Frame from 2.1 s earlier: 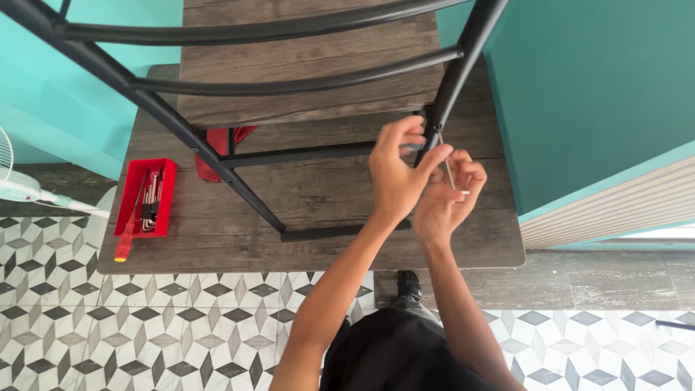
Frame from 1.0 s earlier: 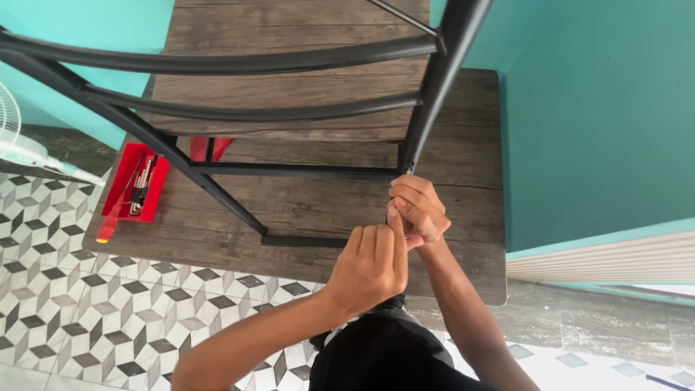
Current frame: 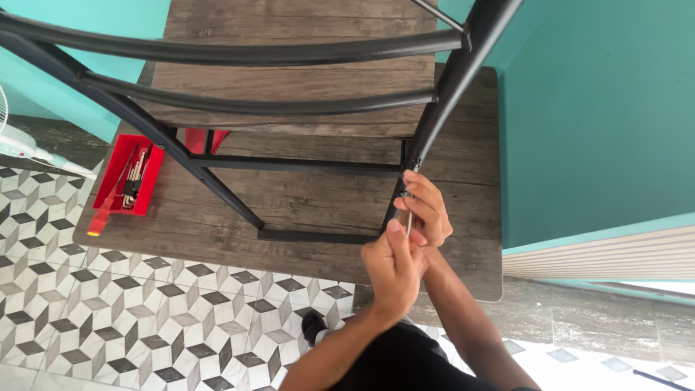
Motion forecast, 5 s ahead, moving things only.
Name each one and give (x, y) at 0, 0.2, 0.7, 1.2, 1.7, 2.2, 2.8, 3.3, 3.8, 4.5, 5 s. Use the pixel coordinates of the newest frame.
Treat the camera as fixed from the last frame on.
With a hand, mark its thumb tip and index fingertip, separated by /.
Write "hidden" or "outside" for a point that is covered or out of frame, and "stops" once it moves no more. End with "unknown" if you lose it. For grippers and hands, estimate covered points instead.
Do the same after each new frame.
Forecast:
silver hex key: (410, 212) (410, 210) (414, 210) (421, 206) (419, 201) (416, 196) (414, 212) (411, 211) (410, 205) (410, 177) (412, 193)
left hand: (396, 224)/(420, 244) (398, 227)/(422, 255) (397, 222)/(425, 256) (419, 227)/(430, 244) (413, 231)/(412, 235) (434, 219)/(421, 228) (427, 232)/(426, 223) (407, 233)/(392, 241) (426, 224)/(400, 241) (405, 234)/(408, 235) (418, 228)/(400, 238)
right hand: (408, 224)/(408, 197) (394, 200)/(407, 199) (395, 199)/(409, 195) (403, 193)/(413, 189) (406, 203)/(412, 195) (415, 204)/(420, 191) (399, 201)/(412, 196) (391, 203)/(410, 203) (394, 196)/(414, 202) (404, 197)/(414, 202) (399, 195)/(426, 193)

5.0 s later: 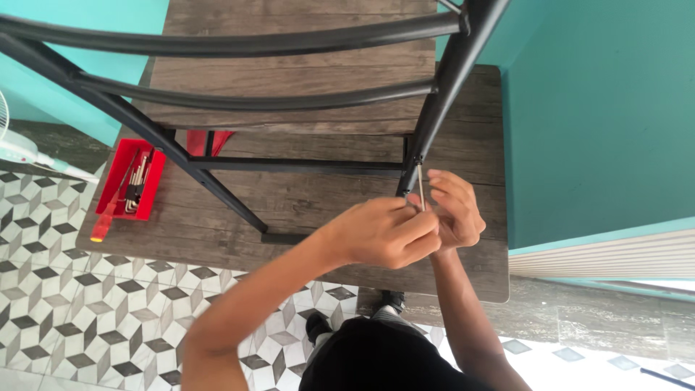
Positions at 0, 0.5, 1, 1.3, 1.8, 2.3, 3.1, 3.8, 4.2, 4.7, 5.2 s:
silver hex key: (421, 191) (418, 195) (422, 192) (422, 202) (420, 191) (419, 197) (415, 180) (412, 194) (420, 202) (403, 203) (418, 205)
left hand: (428, 227)/(410, 236) (430, 222)/(411, 228) (437, 243)/(438, 221) (419, 226)/(419, 229) (421, 224)/(431, 211) (443, 225)/(426, 210) (418, 235)/(406, 237) (400, 209)/(396, 234) (422, 247)/(430, 225) (409, 213)/(382, 236) (414, 224)/(421, 206)
right hand: (408, 193)/(435, 191) (403, 189)/(423, 197) (412, 197)/(427, 194) (414, 195)/(425, 193) (405, 190)/(425, 185) (410, 190)/(425, 191) (403, 193)/(418, 201) (398, 184)/(417, 195) (403, 188)/(423, 196) (402, 181)/(414, 191) (405, 187)/(419, 187)

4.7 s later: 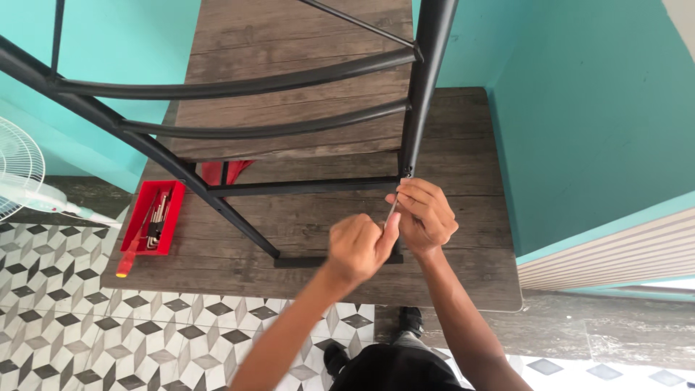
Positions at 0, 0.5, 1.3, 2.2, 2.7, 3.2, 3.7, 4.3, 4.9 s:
silver hex key: (393, 209) (407, 209) (406, 203) (412, 206) (409, 220) (364, 231) (322, 251) (289, 275) (300, 278)
black bolt: (410, 173) (414, 172) (414, 172) (414, 173) (411, 170) (405, 171) (407, 183) (399, 179) (394, 181)
left hand: (399, 216)/(377, 240) (404, 225)/(409, 209) (408, 223)/(398, 230) (428, 247)/(423, 221) (406, 229)/(412, 222) (348, 256)/(355, 245) (307, 274)/(315, 264) (276, 295)/(285, 285) (287, 293)/(297, 286)
right hand: (391, 189)/(402, 196) (394, 194)/(406, 193) (409, 173)/(415, 174) (411, 175)/(416, 172) (409, 174)/(414, 168) (401, 174)/(409, 166) (392, 179)/(418, 174) (399, 173)/(405, 176) (387, 183)/(402, 182)

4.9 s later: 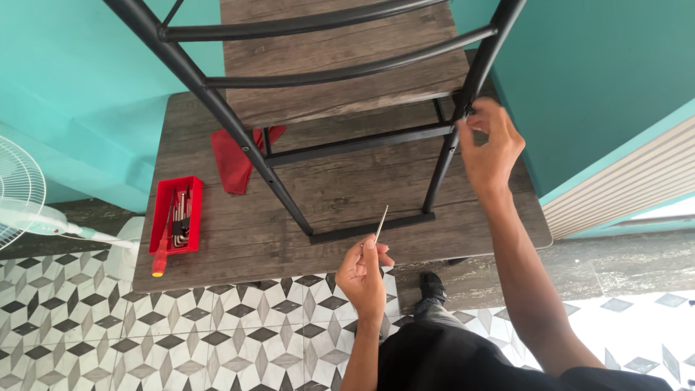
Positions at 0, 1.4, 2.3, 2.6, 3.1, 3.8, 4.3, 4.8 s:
silver hex key: (380, 228) (396, 190) (411, 165) (413, 150) (427, 144) (434, 145) (435, 216) (354, 258)
black bolt: (469, 112) (471, 109) (472, 105) (469, 108) (470, 105) (501, 142) (461, 189) (373, 252)
left hand: (371, 243)/(377, 237) (387, 208)/(391, 201) (397, 162)/(400, 168) (406, 129)/(404, 133) (422, 121)/(419, 123) (432, 124)/(427, 128) (432, 191)/(442, 183) (368, 257)/(371, 248)
right hand: (461, 116)/(477, 112) (464, 109)/(475, 101) (470, 106)/(474, 108) (466, 108)/(476, 109) (469, 104)/(473, 106) (505, 150)/(506, 142) (476, 193)/(460, 193) (395, 246)/(381, 262)

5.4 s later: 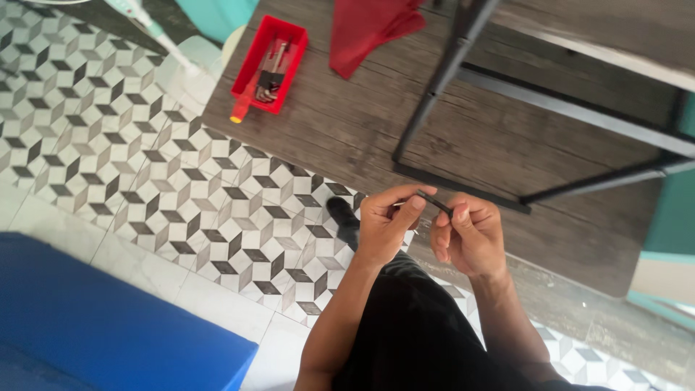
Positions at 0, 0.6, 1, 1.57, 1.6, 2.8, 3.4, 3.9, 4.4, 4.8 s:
silver hex key: (415, 228) (327, 104) (293, 95) (288, 119) (289, 119) (476, 183) (645, 158) (648, 155) (646, 169) (643, 169)
black bolt: (435, 202) (348, 73) (313, 33) hidden hidden hidden hidden hidden hidden hidden
left hand: (421, 200)/(430, 191) (329, 69)/(340, 61) (281, 55)/(290, 56) (277, 103)/(277, 98) (278, 103)/(278, 99) (485, 210)/(486, 206) (634, 157)/(640, 150) (647, 154)/(644, 154) (648, 148)/(656, 150) (651, 149)/(657, 149)
right hand: (466, 206)/(443, 222) (374, 68)/(362, 94) (318, 38)/(312, 51) (305, 70)/(304, 78) (306, 76)/(304, 85) (485, 201)/(474, 192) (650, 169)/(632, 170) (659, 164)/(639, 172) (668, 174)/(643, 170) (641, 187)/(624, 200)

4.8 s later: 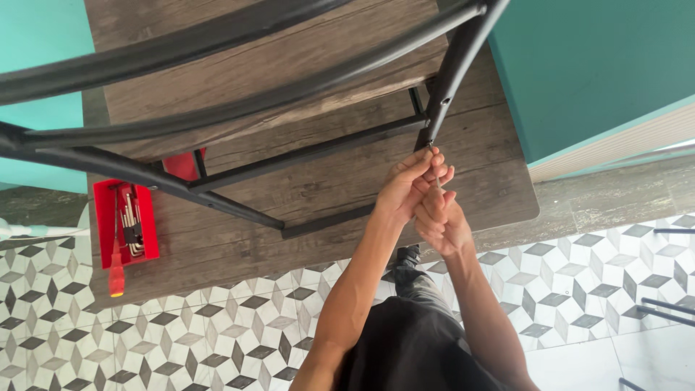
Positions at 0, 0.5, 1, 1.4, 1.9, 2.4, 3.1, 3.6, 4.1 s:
silver hex key: (437, 176) (432, 175) (425, 170) (427, 169) (432, 173) (432, 169) (441, 166) (441, 158) (438, 177)
black metal bar: (347, 216) (347, 216) (343, 218) (348, 227) (376, 211) (387, 213) (430, 218) (431, 222) (421, 243)
left hand: (430, 156)/(435, 153) (417, 166)/(424, 163) (373, 217)/(371, 206) (355, 230)/(358, 218) (380, 214)/(383, 201) (390, 214)/(392, 203) (429, 225)/(433, 220) (309, 149)/(320, 111) (312, 165)/(329, 148)
right hand: (446, 192)/(440, 210) (444, 190)/(447, 214) (429, 190)/(425, 206) (431, 181)/(418, 195) (434, 185)/(414, 188) (437, 181)/(417, 184) (453, 172)/(439, 204) (453, 167)/(444, 193) (451, 189)/(441, 215)

